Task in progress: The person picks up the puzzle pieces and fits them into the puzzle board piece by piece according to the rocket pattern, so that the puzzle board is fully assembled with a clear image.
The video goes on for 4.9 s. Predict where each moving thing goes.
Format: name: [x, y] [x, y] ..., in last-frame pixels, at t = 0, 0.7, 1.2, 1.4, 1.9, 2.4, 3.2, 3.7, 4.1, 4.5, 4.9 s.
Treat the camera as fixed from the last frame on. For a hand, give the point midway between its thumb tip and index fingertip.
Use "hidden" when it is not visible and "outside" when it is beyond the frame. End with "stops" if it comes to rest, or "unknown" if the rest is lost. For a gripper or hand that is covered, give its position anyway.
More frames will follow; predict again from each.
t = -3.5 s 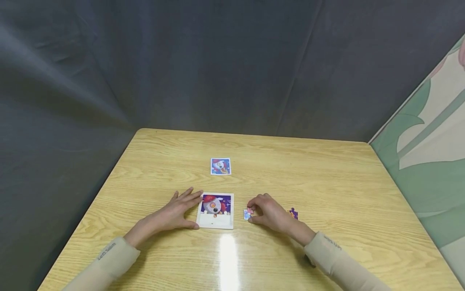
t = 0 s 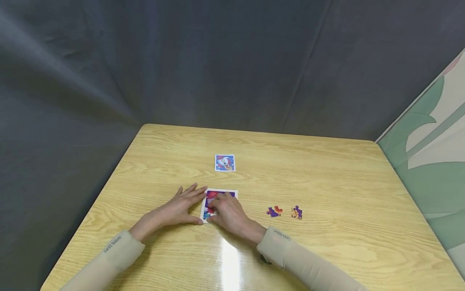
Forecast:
purple and red puzzle piece: [275, 211] [275, 211] [275, 211] [275, 211] [275, 210] [264, 212] [220, 215] stops
right hand: [213, 214] [231, 210] [282, 211] [282, 212] [282, 212] [272, 214] [228, 216] [225, 216] [225, 220] [269, 208] [299, 213]

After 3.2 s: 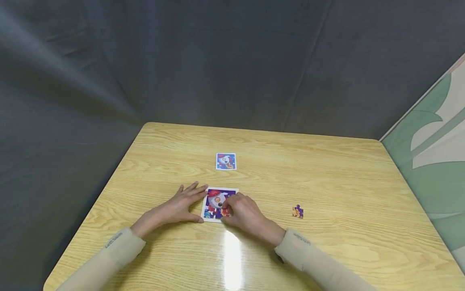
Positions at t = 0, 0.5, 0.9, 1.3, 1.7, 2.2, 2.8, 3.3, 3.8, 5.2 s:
purple and yellow puzzle piece: [298, 211] [298, 211] [298, 211] [298, 211] [298, 212] [298, 214] [284, 216] [254, 213] [231, 211] [230, 213]
right hand: [228, 215] [226, 215] [225, 218] [269, 207] [300, 213] [300, 215] [286, 218] [257, 216] [233, 213] [234, 214]

